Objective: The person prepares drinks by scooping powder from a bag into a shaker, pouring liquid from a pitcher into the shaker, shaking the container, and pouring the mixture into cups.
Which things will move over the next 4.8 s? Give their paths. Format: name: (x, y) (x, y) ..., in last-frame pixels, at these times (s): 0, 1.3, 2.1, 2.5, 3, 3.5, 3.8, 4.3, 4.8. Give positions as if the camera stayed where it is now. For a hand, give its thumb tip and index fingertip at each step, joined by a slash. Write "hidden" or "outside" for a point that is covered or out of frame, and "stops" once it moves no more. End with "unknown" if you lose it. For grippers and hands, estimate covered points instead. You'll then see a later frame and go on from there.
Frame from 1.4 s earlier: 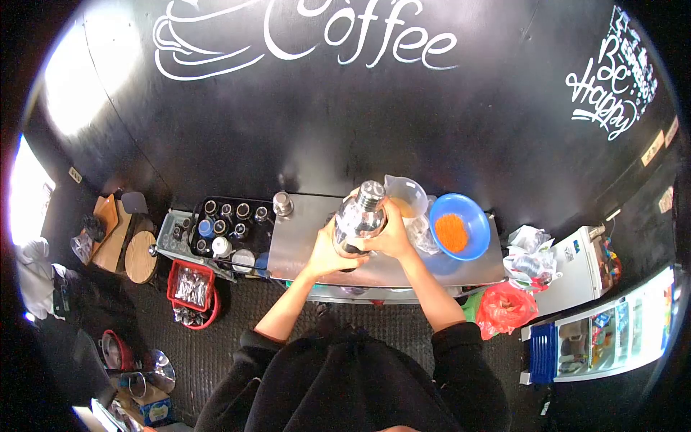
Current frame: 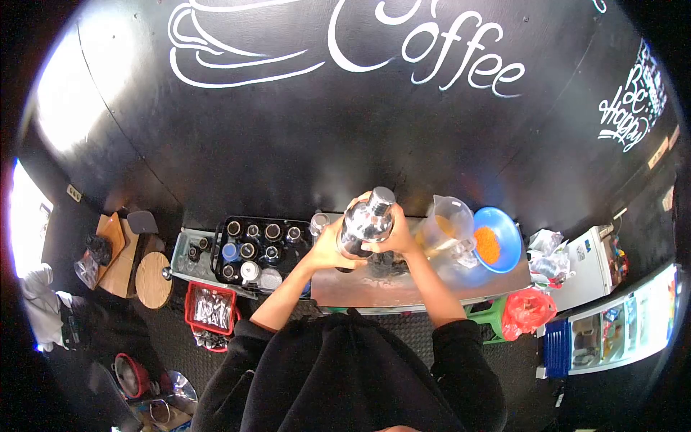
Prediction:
steel shaker body: (353, 244) (366, 265) (341, 252) (335, 260) (347, 263) (353, 264) (351, 265) (363, 267) (363, 267)
steel shaker lid: (374, 215) (390, 228) (377, 232) (366, 272) (370, 266) hidden hidden hidden hidden
left hand: (363, 262)/(362, 217) (377, 279)/(376, 234) (351, 272)/(338, 237) (346, 274)/(328, 246) (361, 279)/(339, 251) (362, 280)/(342, 257) (346, 290)/(329, 259) (275, 292)/(266, 277) (263, 305)/(260, 287)
right hand: (362, 248)/(364, 201) (387, 254)/(374, 220) (386, 218)/(378, 220) (360, 262)/(371, 262) (363, 269)/(379, 260) (360, 272)/(368, 248) (348, 281)/(351, 247) (277, 265)/(272, 252) (269, 260)/(261, 253)

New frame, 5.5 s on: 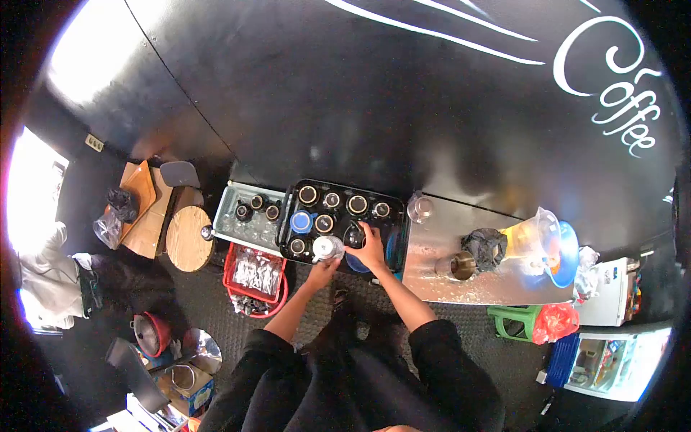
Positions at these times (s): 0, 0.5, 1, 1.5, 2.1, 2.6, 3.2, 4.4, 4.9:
steel shaker body: (457, 266) (457, 266) (457, 266) (455, 258) (480, 254) (470, 248) (453, 251) stops
black cup with white inside: (354, 237) (391, 235) (423, 252) (423, 271) (432, 270) stops
left hand: (340, 264)/(336, 261) (375, 229)/(379, 233) (407, 244)/(404, 248) (410, 267)/(408, 270) (419, 273)/(419, 276) (425, 278)/(419, 276) stops
right hand: (346, 249)/(361, 223) (381, 248)/(397, 224) (431, 280)/(454, 249) (450, 277)/(472, 248) (476, 273)/(499, 246) (474, 269)/(489, 238) (459, 269)/(464, 243) (460, 261)/(454, 245) (461, 260)/(454, 246)

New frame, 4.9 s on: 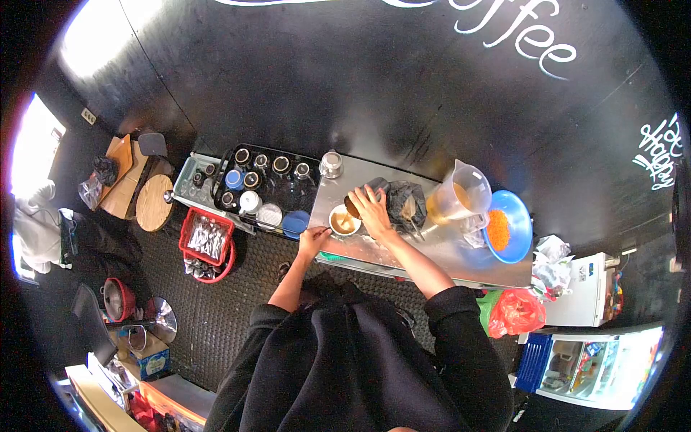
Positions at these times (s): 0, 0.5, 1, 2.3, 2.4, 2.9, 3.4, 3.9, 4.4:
right hand: (360, 208)/(351, 192) (361, 209)/(350, 192) (359, 210)/(350, 193) (355, 214)/(348, 199) (355, 215)/(347, 200) (350, 217)/(340, 205) (362, 210)/(368, 178) (365, 202)/(380, 174) (341, 241)/(351, 203)

